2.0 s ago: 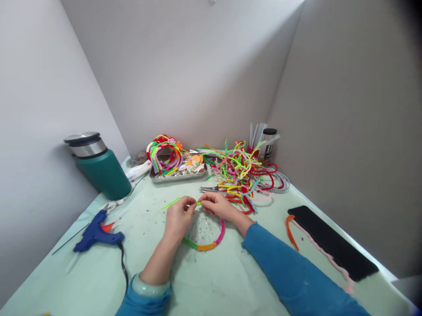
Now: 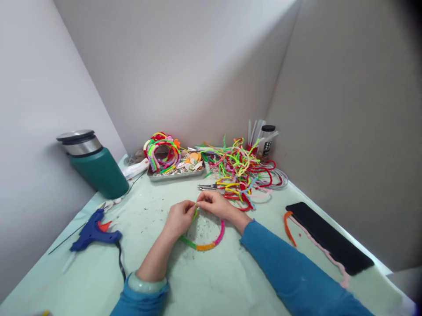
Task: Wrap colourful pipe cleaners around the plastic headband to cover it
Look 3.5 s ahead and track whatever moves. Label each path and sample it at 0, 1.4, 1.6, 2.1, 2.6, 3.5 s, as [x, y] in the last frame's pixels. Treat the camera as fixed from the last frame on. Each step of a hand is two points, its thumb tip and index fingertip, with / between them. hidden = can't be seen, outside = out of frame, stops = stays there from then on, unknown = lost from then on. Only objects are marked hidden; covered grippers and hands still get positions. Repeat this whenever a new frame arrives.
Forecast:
lime green pipe cleaner: [196, 212] [180, 200] [180, 201] [181, 200] [183, 196] hidden
left hand: [196, 207]/[198, 209] [197, 204]/[195, 217] [196, 204]/[195, 217] [195, 203]/[196, 215] [195, 205]/[199, 202] [196, 207]/[200, 206]

